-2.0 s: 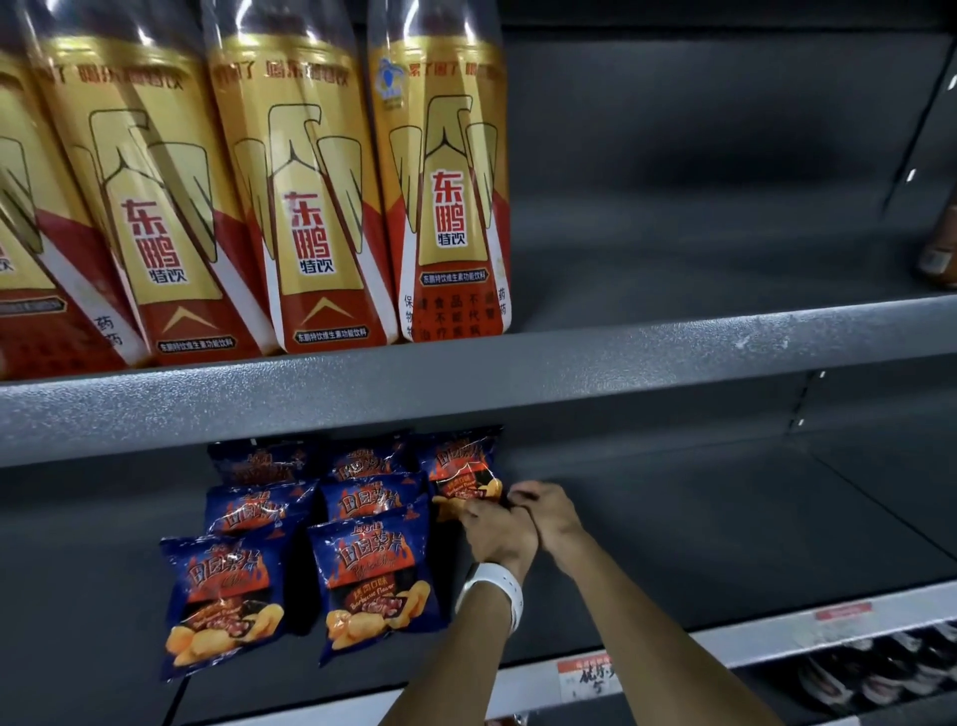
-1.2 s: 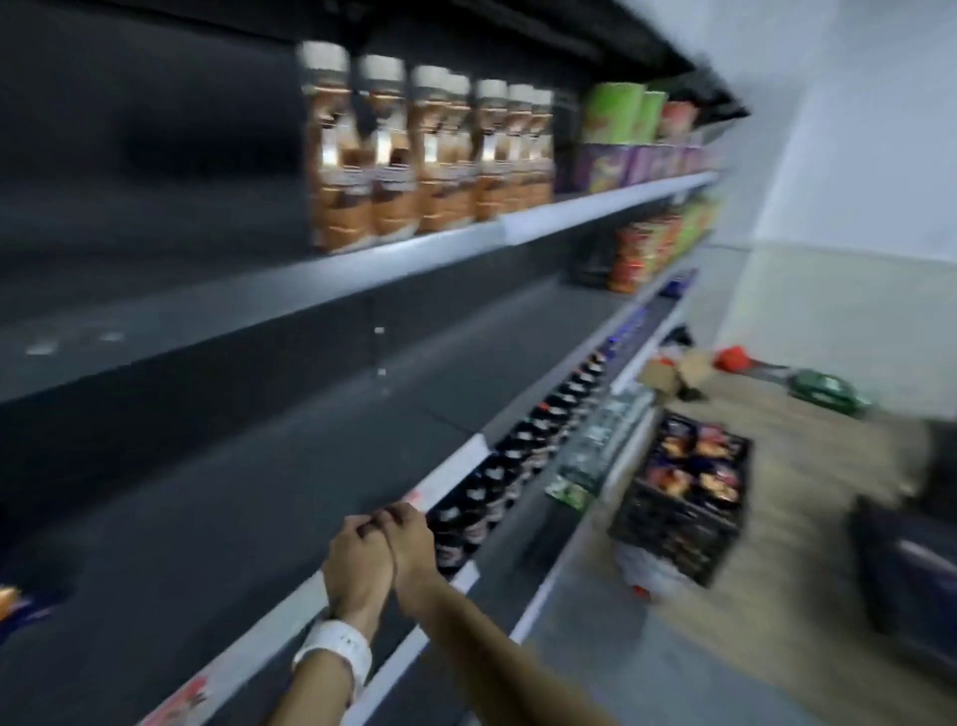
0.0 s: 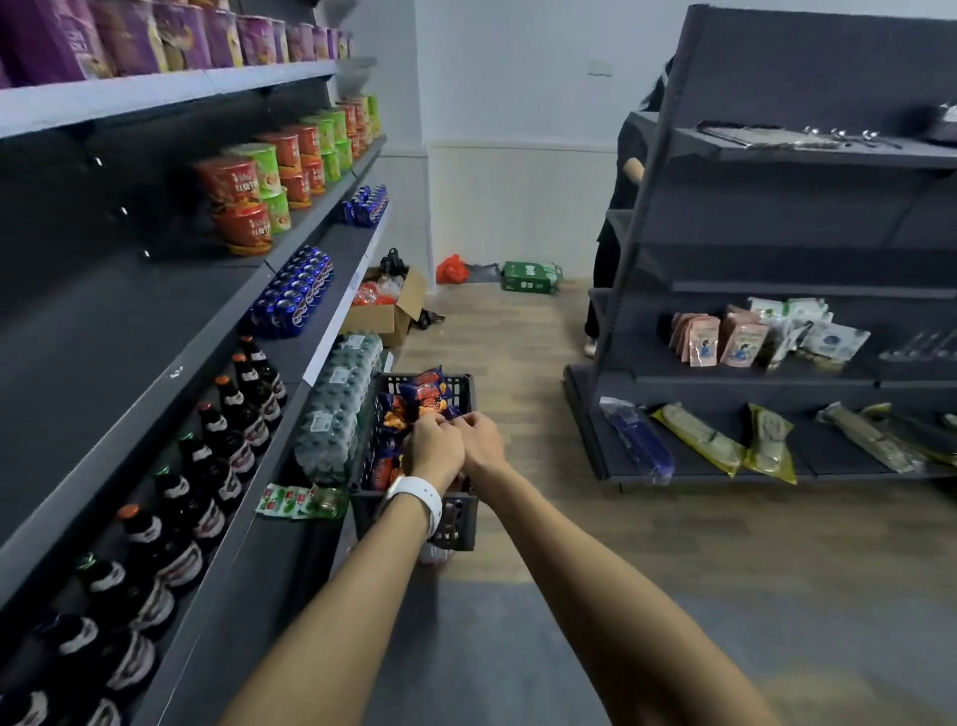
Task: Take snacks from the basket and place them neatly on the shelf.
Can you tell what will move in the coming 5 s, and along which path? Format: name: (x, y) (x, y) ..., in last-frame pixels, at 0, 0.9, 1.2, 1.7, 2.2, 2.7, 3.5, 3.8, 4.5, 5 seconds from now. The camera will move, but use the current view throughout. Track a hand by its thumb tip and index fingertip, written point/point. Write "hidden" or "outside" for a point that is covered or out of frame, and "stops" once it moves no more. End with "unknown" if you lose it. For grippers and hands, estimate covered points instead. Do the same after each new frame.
bunch of blue chip bags: (425, 392) (425, 392) (425, 392) (427, 394) (431, 394) (405, 387) (403, 416) (402, 403) (378, 352) (367, 332)
left hand: (440, 428)/(446, 421) (445, 373)/(451, 374) (429, 374)/(433, 375) (424, 394)/(404, 398) (431, 386)/(418, 388) (405, 365)/(388, 379) (401, 390)/(381, 394) (399, 377)/(390, 384) (390, 341)/(380, 344) (386, 315)/(375, 318)
right hand: (451, 424)/(445, 433) (445, 388)/(451, 401) (431, 381)/(436, 390) (426, 400)/(434, 398) (430, 396)/(431, 387) (409, 351)/(403, 378) (408, 406)/(404, 400) (404, 384)/(406, 390) (387, 311)/(375, 332) (377, 289)/(371, 299)

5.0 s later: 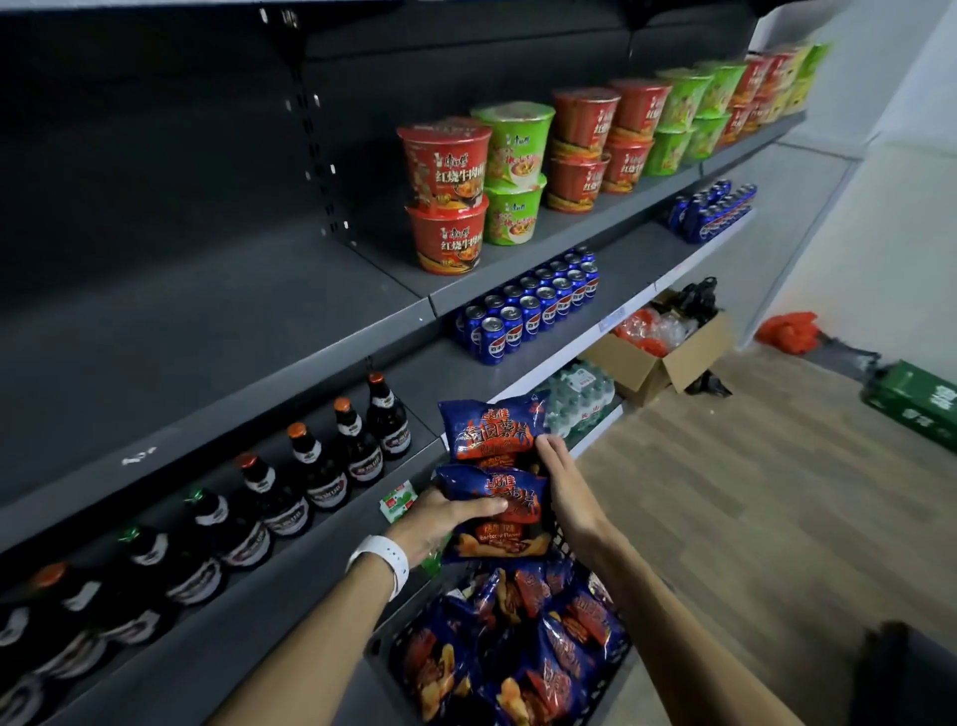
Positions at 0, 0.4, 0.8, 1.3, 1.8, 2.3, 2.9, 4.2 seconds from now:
bunch of blue chip bags: (495, 479) (344, 466) outside hidden hidden hidden hidden hidden
left hand: (508, 511)/(501, 485) (356, 501)/(351, 463) outside unknown
right hand: (536, 438)/(522, 444) (388, 411)/(379, 427) outside unknown

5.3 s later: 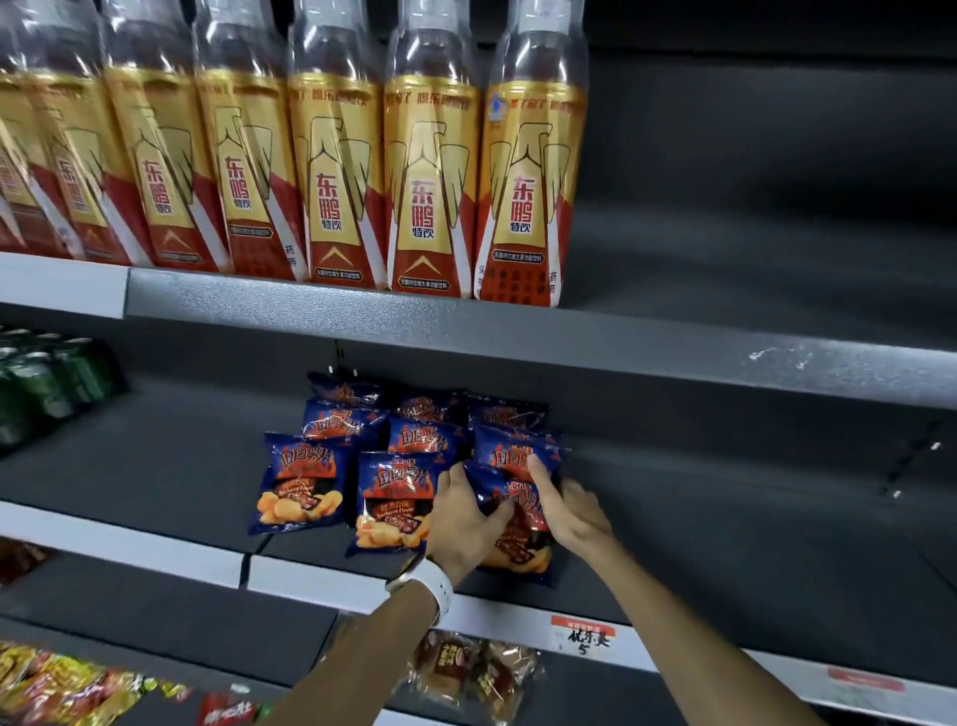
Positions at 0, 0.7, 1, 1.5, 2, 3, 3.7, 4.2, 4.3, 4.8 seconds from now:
bunch of blue chip bags: (514, 498) (514, 484) (512, 494) (506, 500) (510, 510) (649, 648) hidden hidden hidden hidden
left hand: (510, 498)/(472, 470) (514, 488)/(453, 456) (521, 494)/(452, 462) (501, 495)/(449, 465) (507, 504)/(463, 469) outside unknown
right hand: (536, 454)/(549, 484) (548, 461)/(558, 454) (548, 470)/(566, 474) (539, 470)/(565, 480) (537, 477)/(573, 488) outside unknown

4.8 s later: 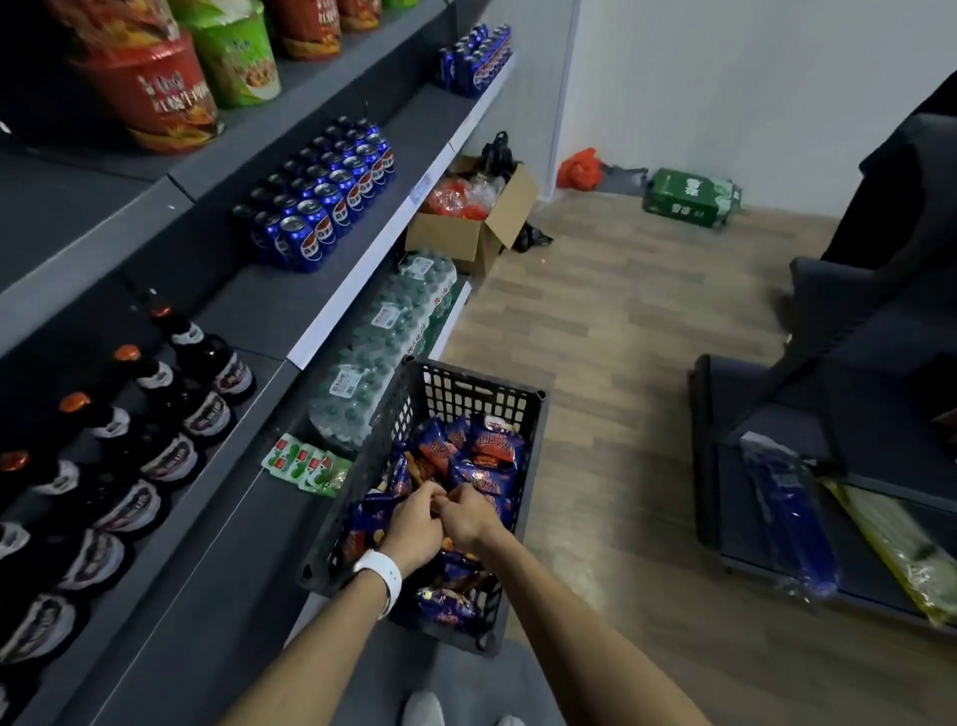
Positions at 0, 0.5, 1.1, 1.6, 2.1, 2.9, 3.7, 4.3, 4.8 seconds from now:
bunch of blue chip bags: (487, 470) (487, 470) (475, 479) (459, 463) (461, 455) (479, 446) (447, 382) (211, 284) hidden
left hand: (429, 522)/(446, 498) (454, 502)/(449, 495) (482, 516)/(454, 491) (463, 475)/(422, 448) (469, 449)/(454, 444) (484, 418)/(482, 434) (439, 344)/(447, 373) (127, 207)/(180, 264) unknown
right hand: (436, 497)/(443, 502) (441, 490)/(450, 497) (475, 481)/(472, 474) (486, 442)/(488, 461) (487, 428)/(513, 449) (496, 414)/(497, 439) (461, 336)/(488, 370) (174, 183)/(276, 243) unknown

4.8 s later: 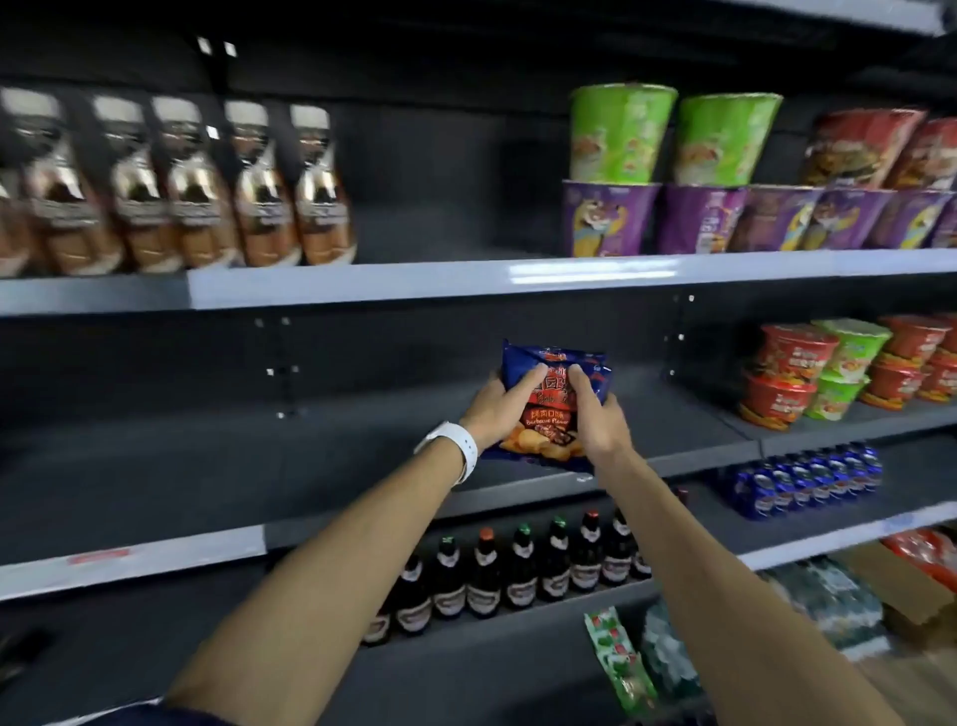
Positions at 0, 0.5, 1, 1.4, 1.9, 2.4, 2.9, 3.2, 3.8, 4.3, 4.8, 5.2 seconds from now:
bunch of blue chip bags: (550, 407) outside outside outside outside outside outside outside outside outside outside outside
left hand: (552, 365)/(544, 375) outside/(2, 423) outside outside outside outside outside outside outside outside outside outside
right hand: (574, 365)/(580, 393) (18, 408)/(92, 436) outside outside outside outside outside outside outside outside/(19, 429) outside/(17, 416) outside

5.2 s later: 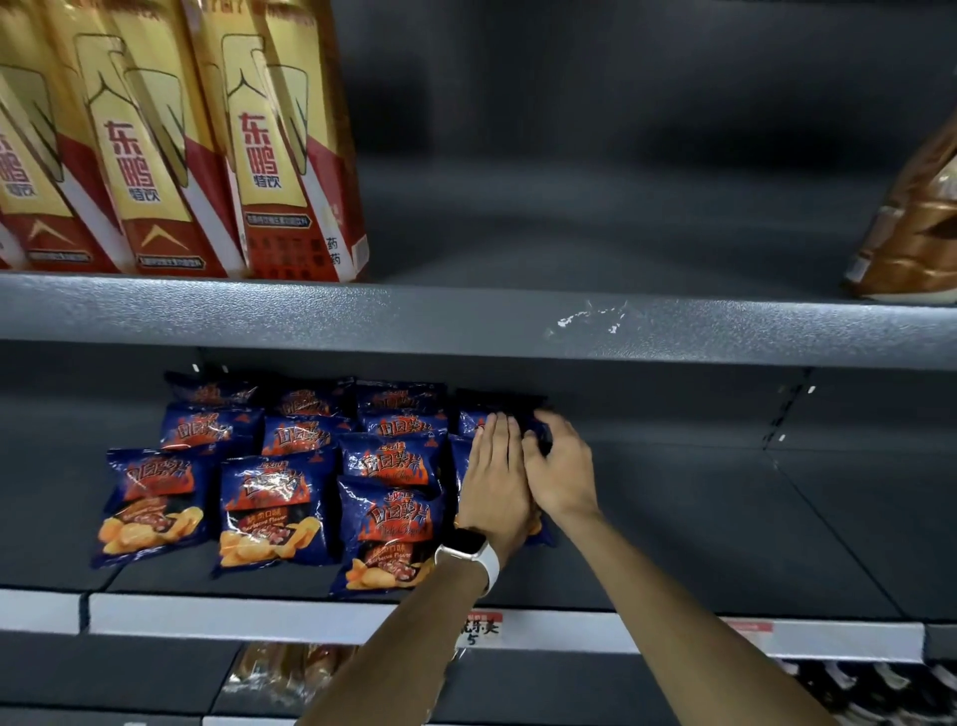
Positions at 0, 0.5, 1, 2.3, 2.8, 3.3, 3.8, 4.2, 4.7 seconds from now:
bunch of blue chip bags: (505, 467) (497, 474) (492, 475) (543, 587) hidden hidden hidden hidden hidden
left hand: (530, 487)/(509, 439) (524, 527)/(504, 449) (511, 516)/(498, 445) outside unknown
right hand: (530, 434)/(534, 411) (518, 468)/(536, 440) (514, 472)/(526, 447) outside unknown

